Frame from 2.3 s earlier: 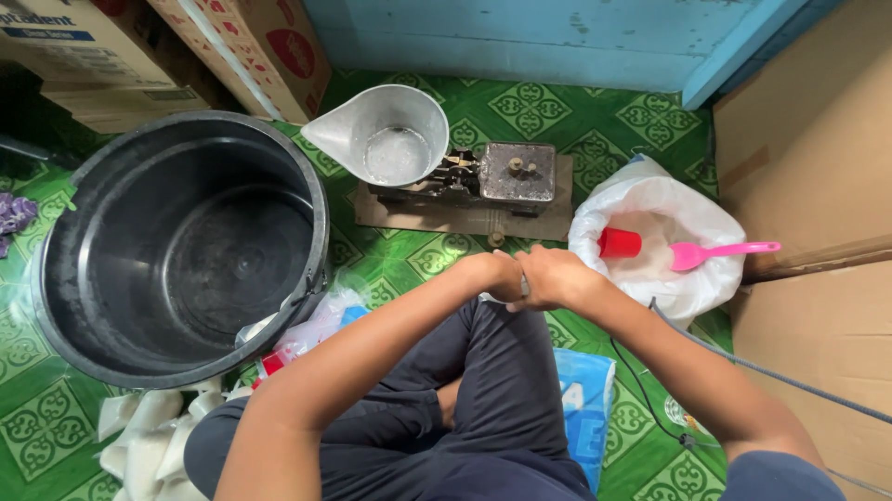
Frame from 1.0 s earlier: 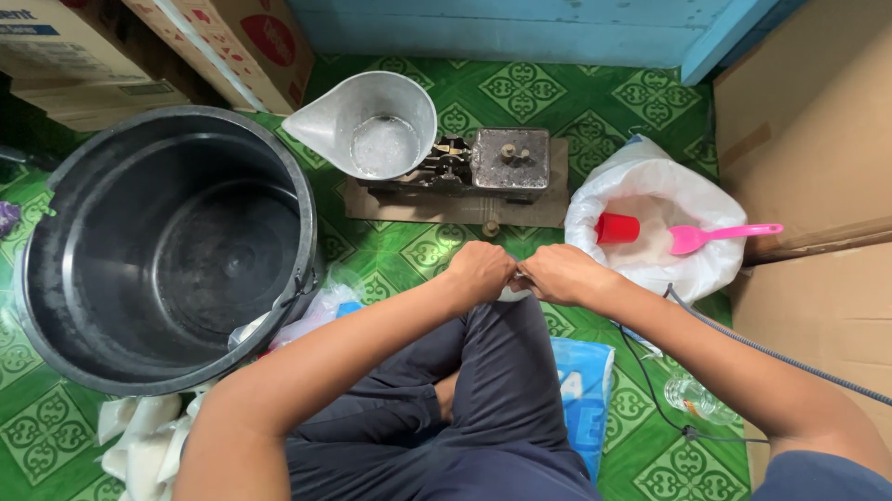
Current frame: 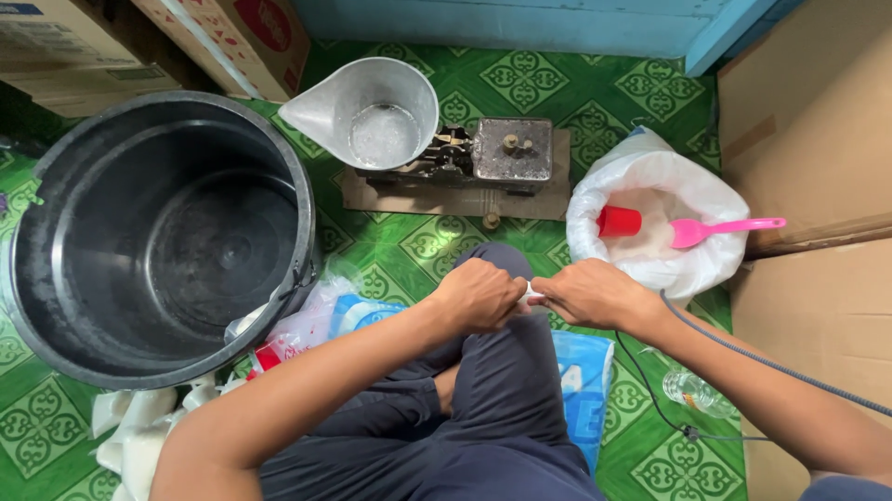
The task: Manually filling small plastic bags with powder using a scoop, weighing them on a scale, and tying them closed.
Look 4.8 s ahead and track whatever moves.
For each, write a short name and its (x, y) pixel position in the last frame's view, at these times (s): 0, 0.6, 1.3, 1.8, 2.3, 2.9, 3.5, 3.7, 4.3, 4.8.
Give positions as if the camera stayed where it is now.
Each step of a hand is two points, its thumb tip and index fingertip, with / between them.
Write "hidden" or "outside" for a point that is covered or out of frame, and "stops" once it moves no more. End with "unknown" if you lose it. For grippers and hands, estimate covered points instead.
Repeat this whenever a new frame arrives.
small plastic bag of white powder: (528, 299) (518, 295) (521, 292) (519, 301) (516, 309) (519, 320) (516, 313) (515, 312) (513, 295) (543, 286)
left hand: (513, 301)/(501, 295) (499, 283)/(495, 275) (502, 289)/(502, 276) (500, 286)/(493, 291) (512, 302)/(497, 331) (519, 306)/(519, 335) (514, 313)/(517, 339) (513, 320)/(514, 340) (512, 296)/(496, 315) (533, 272)/(517, 275)
right hand: (545, 296)/(544, 291) (527, 291)/(545, 291) (536, 280)/(538, 276) (532, 288)/(551, 297) (526, 302)/(545, 323) (527, 302)/(541, 326) (521, 313)/(527, 337) (521, 316)/(525, 338) (519, 310)/(519, 315) (518, 288)/(539, 316)

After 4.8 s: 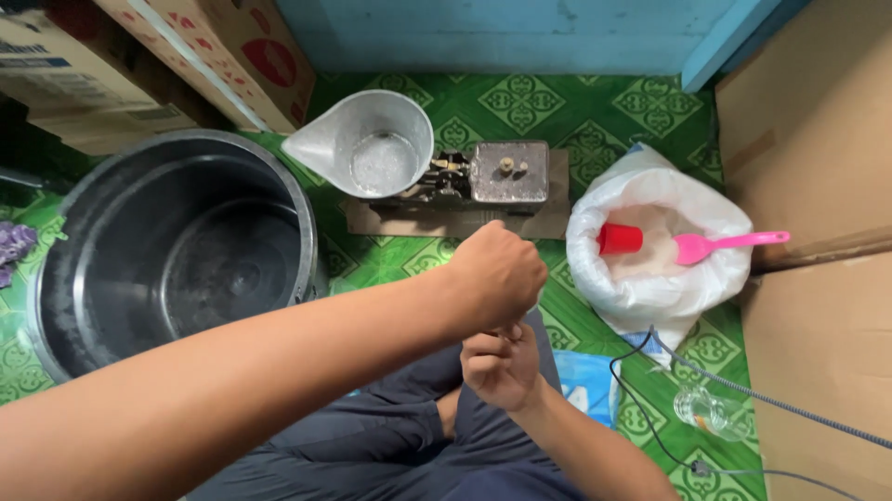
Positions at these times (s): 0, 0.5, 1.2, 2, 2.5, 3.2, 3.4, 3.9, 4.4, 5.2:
small plastic bag of white powder: (528, 299) (573, 276) (496, 389) (500, 334) (509, 317) (513, 298) (515, 297) (515, 298) (516, 283) (529, 320)
left hand: (521, 286)/(507, 289) (518, 288)/(496, 286) (462, 375)/(436, 370) (479, 313)/(461, 340) (504, 303)/(499, 327) (510, 301)/(518, 314) (513, 299)/(519, 313) (512, 300)/(515, 316) (516, 279)/(507, 298) (473, 283)/(444, 293)
right hand: (505, 302)/(526, 328) (492, 307)/(504, 326) (491, 308)/(496, 308) (523, 296)/(522, 294) (522, 300)/(537, 302) (523, 299)/(527, 314) (524, 297)/(527, 312) (524, 299)/(523, 315) (526, 284)/(522, 299) (493, 274)/(474, 251)

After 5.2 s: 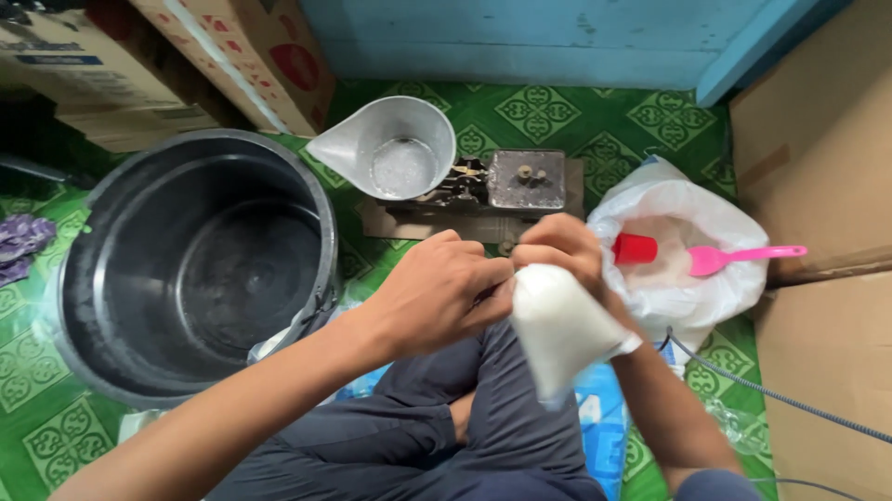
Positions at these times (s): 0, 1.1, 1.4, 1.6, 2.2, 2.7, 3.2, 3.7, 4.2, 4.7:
small plastic bag of white powder: (563, 327) (529, 301) stops
left hand: (513, 287)/(482, 296) (512, 284)/(523, 303) (511, 284)/(523, 303) (513, 285)/(526, 303) (522, 306)/(525, 296) (522, 297)/(504, 268) (533, 303)/(526, 276) stops
right hand: (525, 280)/(506, 257) (555, 275)/(545, 291) (553, 277)/(539, 289) (554, 279)/(541, 292) (541, 305)/(531, 298) (537, 294)/(545, 275) (536, 295)/(538, 284) (533, 298)/(529, 293) stops

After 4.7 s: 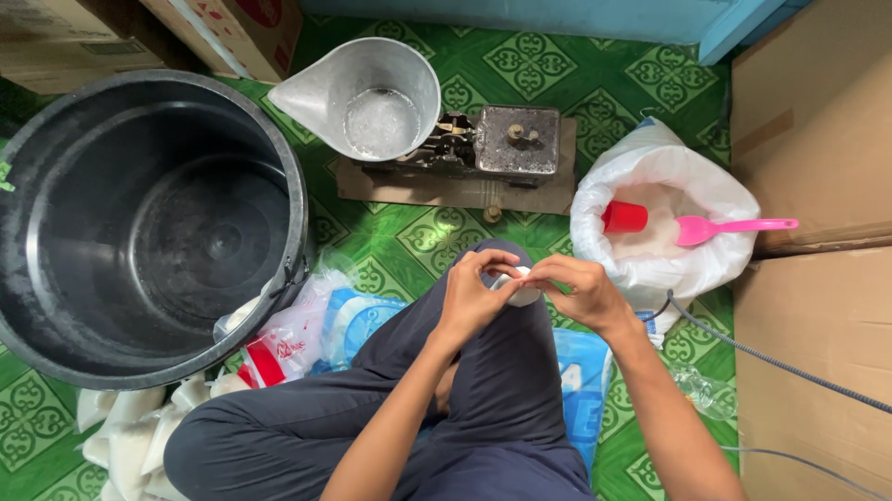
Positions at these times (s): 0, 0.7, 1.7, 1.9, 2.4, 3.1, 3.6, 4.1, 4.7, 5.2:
left hand: (521, 286)/(518, 263) (518, 288)/(515, 271) (500, 267)/(495, 273) (509, 275)/(502, 270) (521, 293)/(517, 275) (511, 281)/(505, 286) (510, 277)/(504, 276) (528, 303)/(522, 270) (518, 283)/(518, 273) (529, 292)/(538, 290)
right hand: (530, 277)/(529, 280) (522, 280)/(530, 287) (532, 282)/(540, 288) (531, 284)/(540, 290) (526, 290)/(530, 288) (524, 283)/(541, 291) (526, 274)/(539, 280) (539, 280)/(540, 284) (535, 285)/(538, 265) (541, 283)/(545, 289)

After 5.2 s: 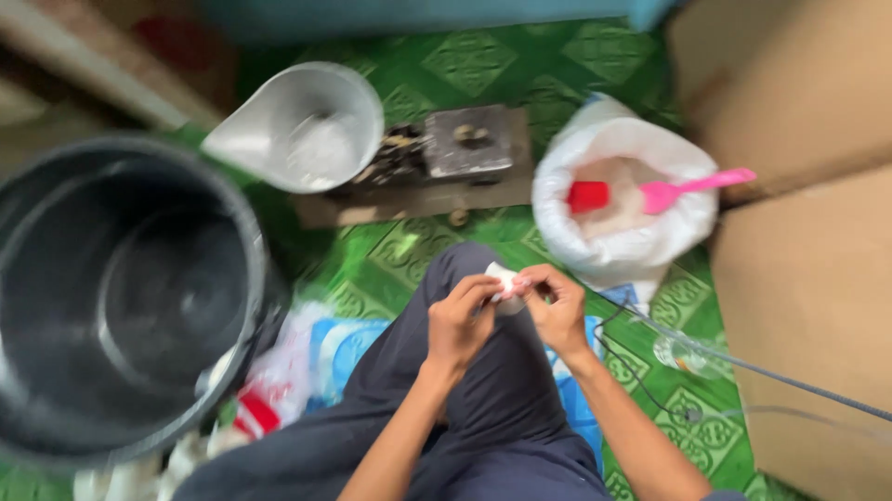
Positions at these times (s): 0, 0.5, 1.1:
small plastic bag of white powder: (505, 285) (572, 319) (569, 333)
left hand: (498, 295)/(504, 293) (553, 327)/(570, 324) (535, 336)/(552, 326)
right hand: (510, 282)/(516, 288) (576, 315)/(586, 318) (576, 322)/(591, 329)

